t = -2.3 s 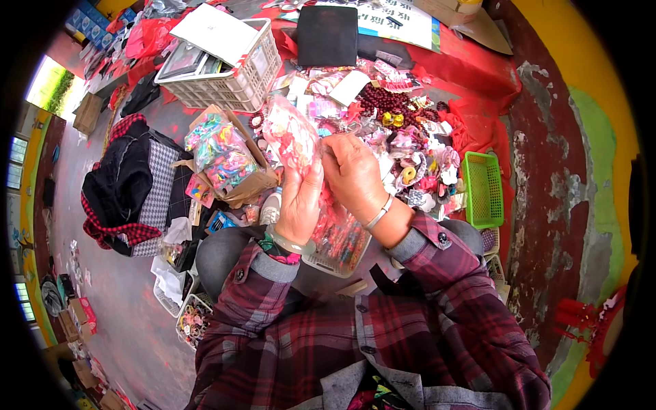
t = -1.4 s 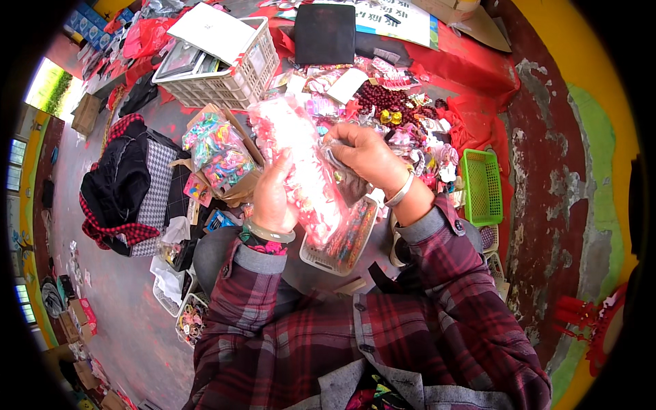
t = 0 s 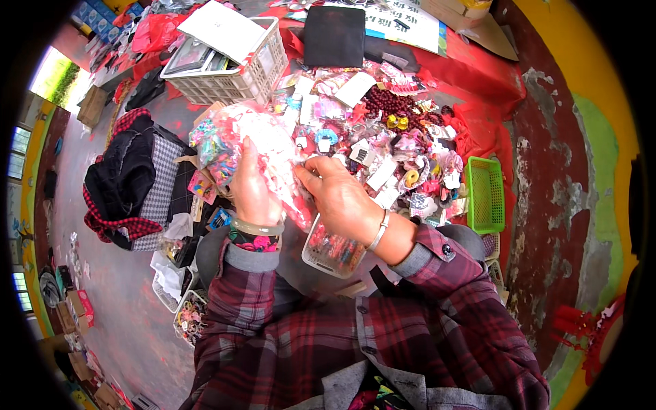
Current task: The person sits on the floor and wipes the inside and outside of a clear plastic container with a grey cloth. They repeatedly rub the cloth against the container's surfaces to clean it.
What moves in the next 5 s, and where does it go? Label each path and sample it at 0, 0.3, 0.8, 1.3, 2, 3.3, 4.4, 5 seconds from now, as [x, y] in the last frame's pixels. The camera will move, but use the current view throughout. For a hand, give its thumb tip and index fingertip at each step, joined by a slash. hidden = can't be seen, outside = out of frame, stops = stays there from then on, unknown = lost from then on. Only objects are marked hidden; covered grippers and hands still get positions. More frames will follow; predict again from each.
clear packet of red-pink hair clips: [269, 159] [246, 154] [247, 150] [240, 148] [273, 153] [275, 158] [263, 152] [288, 158]
grey cloth: hidden [311, 207] [428, 137] [373, 160] [352, 178] [364, 171] [395, 148] [361, 190]
left hand: [245, 141]/[267, 130] [203, 138]/[224, 118] [203, 137]/[222, 112] [193, 144]/[219, 112] [247, 144]/[266, 125] [238, 145]/[257, 126] [257, 148]/[267, 133] [284, 150]/[302, 136]
right hand: [317, 195]/[300, 169] [323, 206]/[305, 199] [417, 114]/[400, 115] [376, 126]/[359, 131] [311, 175]/[322, 173] [321, 157]/[316, 163] [380, 112]/[367, 116] [325, 161]/[317, 135]

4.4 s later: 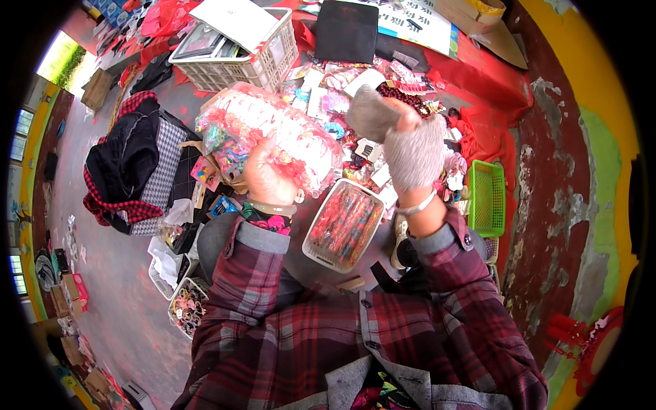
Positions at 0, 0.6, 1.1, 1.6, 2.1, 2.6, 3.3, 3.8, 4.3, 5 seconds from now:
clear packet of red-pink hair clips: [275, 138] [300, 146] [294, 141] [317, 150] [324, 152] [321, 121] [333, 154] [339, 110] [342, 158] [348, 153]
grey cloth: [408, 143] [372, 183] [400, 194] [382, 193] [386, 210] [375, 212] [414, 143] [377, 213] [409, 150] [416, 163]
left hand: [269, 134]/[279, 120] [297, 138]/[316, 126] [276, 126]/[291, 114] [301, 133]/[339, 124] [317, 152]/[329, 125] [323, 153]/[329, 131] [329, 158]/[329, 126] [337, 161]/[338, 130] [341, 168]/[343, 134] [346, 174]/[352, 131]
right hand: [396, 107]/[381, 111] [337, 152]/[331, 125] [357, 167]/[342, 135] [330, 181]/[321, 135] [360, 189]/[338, 141] [331, 191]/[318, 144] [429, 108]/[392, 101] [345, 173]/[343, 129] [396, 111]/[382, 105] [381, 122]/[376, 129]

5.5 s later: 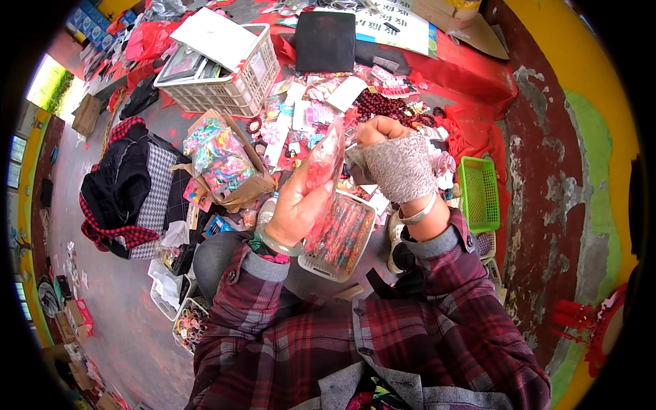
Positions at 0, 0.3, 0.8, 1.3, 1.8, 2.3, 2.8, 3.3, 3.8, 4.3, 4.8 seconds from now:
clear packet of red-pink hair clips: [326, 166] [328, 164] [323, 189] [315, 139] [324, 199] [304, 184] [317, 186] [309, 169] [331, 181] [312, 170] [324, 186]
grey cloth: [397, 167] [394, 168] [397, 164] [358, 221] [371, 197] [363, 214] [365, 201] [361, 211] [385, 178] [363, 210] [413, 152]
left hand: [329, 182]/[335, 158] [331, 187]/[333, 149] [307, 182]/[317, 147] [305, 174]/[310, 151] [327, 188]/[333, 157] [304, 170]/[307, 142] [322, 184]/[333, 157] [320, 185]/[332, 159] [333, 188]/[344, 161] [322, 184]/[332, 158] [309, 176]/[316, 143]
right hand: [356, 131]/[355, 142] [353, 137]/[353, 148] [355, 138]/[361, 145] [313, 183]/[310, 147] [346, 146]/[346, 133] [319, 170]/[319, 148] [335, 159]/[338, 145] [334, 159]/[338, 147] [346, 139]/[350, 133] [335, 158]/[341, 149] [394, 106]/[396, 97]

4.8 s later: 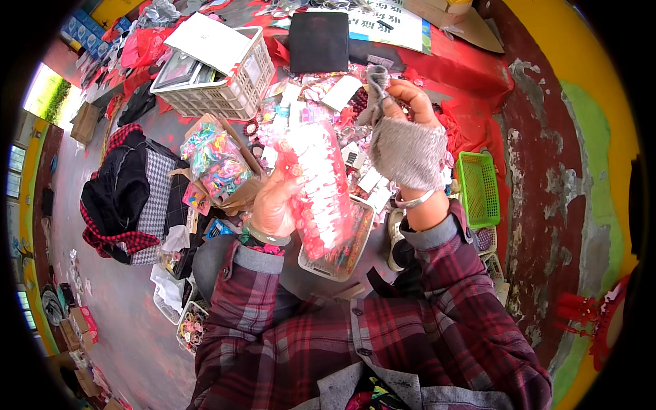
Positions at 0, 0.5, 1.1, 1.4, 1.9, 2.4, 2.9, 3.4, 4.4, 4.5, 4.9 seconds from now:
clear packet of red-pink hair clips: [317, 187] [284, 150] [263, 160] [292, 175] [311, 203] [257, 159] [326, 211] [293, 172] [322, 221] [324, 220] [268, 151]
grey cloth: [405, 149] [350, 220] [366, 202] [359, 195] [350, 199] [335, 239] [357, 181] [362, 170] [349, 193] [350, 191] [336, 215]
left hand: [301, 177]/[308, 144] [260, 157]/[279, 140] [226, 144]/[248, 126] [259, 147]/[289, 135] [280, 162]/[302, 164] [214, 139]/[247, 123] [299, 163]/[329, 156] [250, 152]/[276, 130] [282, 169]/[312, 153] [288, 167]/[319, 154] [241, 149]/[284, 136]
right hand: [383, 104]/[385, 95] [308, 190]/[286, 171] [326, 189]/[308, 191] [308, 171]/[307, 132] [295, 191]/[291, 146] [282, 256]/[266, 213] [316, 157]/[312, 122] [313, 152]/[308, 146] [297, 177]/[289, 131] [300, 171]/[295, 124] [294, 212]/[271, 183]

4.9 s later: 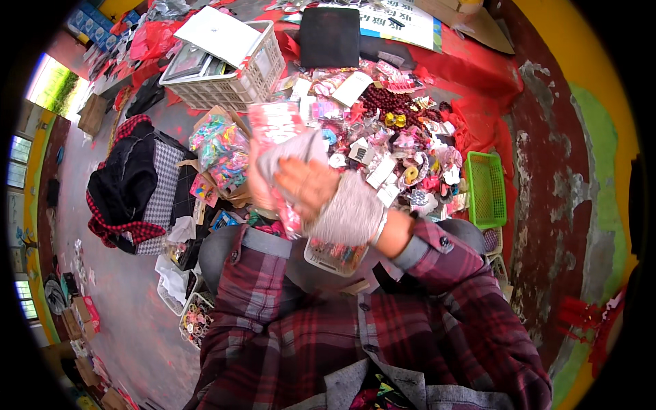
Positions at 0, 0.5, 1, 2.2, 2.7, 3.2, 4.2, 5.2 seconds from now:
clear packet of red-pink hair clips: [279, 143] [324, 204] [308, 163] [335, 222] stops
grey cloth: [345, 208] [361, 179] [375, 163] [357, 225] [313, 184] [301, 146] [263, 119] [261, 120]
clear packet of pale pink accessories: [326, 109] [326, 109] [326, 109] [326, 109] [326, 109] [326, 109] [323, 85] [330, 86]
left hand: [252, 140]/[295, 128] [285, 150]/[314, 137] [277, 135]/[317, 124] [250, 145]/[262, 138] [311, 194]/[294, 140] [287, 156]/[304, 124] [253, 134]/[266, 106] [249, 138]/[266, 105]
right hand: [303, 204]/[281, 175] [322, 160]/[310, 133] [332, 150]/[332, 150] [358, 230]/[360, 227] [304, 158]/[305, 158] [381, 89]/[376, 84] [329, 120]/[322, 105] [326, 100]/[341, 101]

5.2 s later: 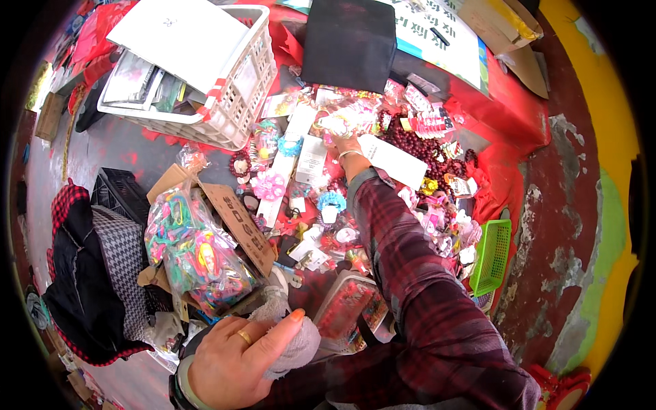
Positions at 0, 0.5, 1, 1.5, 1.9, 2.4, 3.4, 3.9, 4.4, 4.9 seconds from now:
grey cloth: [287, 336] [274, 321] [275, 320] [273, 319] [277, 338] [267, 333] [305, 377] [315, 373] [317, 381] [302, 392]
clear packet of pale pink accessories: [345, 121] [344, 116] [341, 120] [333, 115] [342, 210] [332, 233] stops
clear packet of multicoloured hair clips: hidden hidden [306, 148] [306, 148] [306, 148] [305, 150] [327, 229] [342, 260] stops
long clear packet of red and white clips: hidden hidden hidden hidden hidden hidden hidden [301, 200] [303, 192] [382, 231]
left hand: [273, 359]/[295, 314] [263, 343]/[277, 297] [240, 345]/[275, 297] [260, 344]/[276, 295] [267, 357]/[281, 316] [258, 354]/[263, 311] [288, 394]/[307, 361] [309, 387]/[328, 358] [309, 395]/[330, 369] [288, 398]/[297, 373]
right hand: [332, 133]/[350, 131] [327, 121]/[342, 125] [329, 184]/[333, 175] [321, 132]/[321, 124] [330, 246]/[330, 242] [307, 131]/[316, 132] [364, 227]/[358, 226] [320, 182]/[326, 167] [307, 183]/[314, 179] [403, 218]/[397, 205]

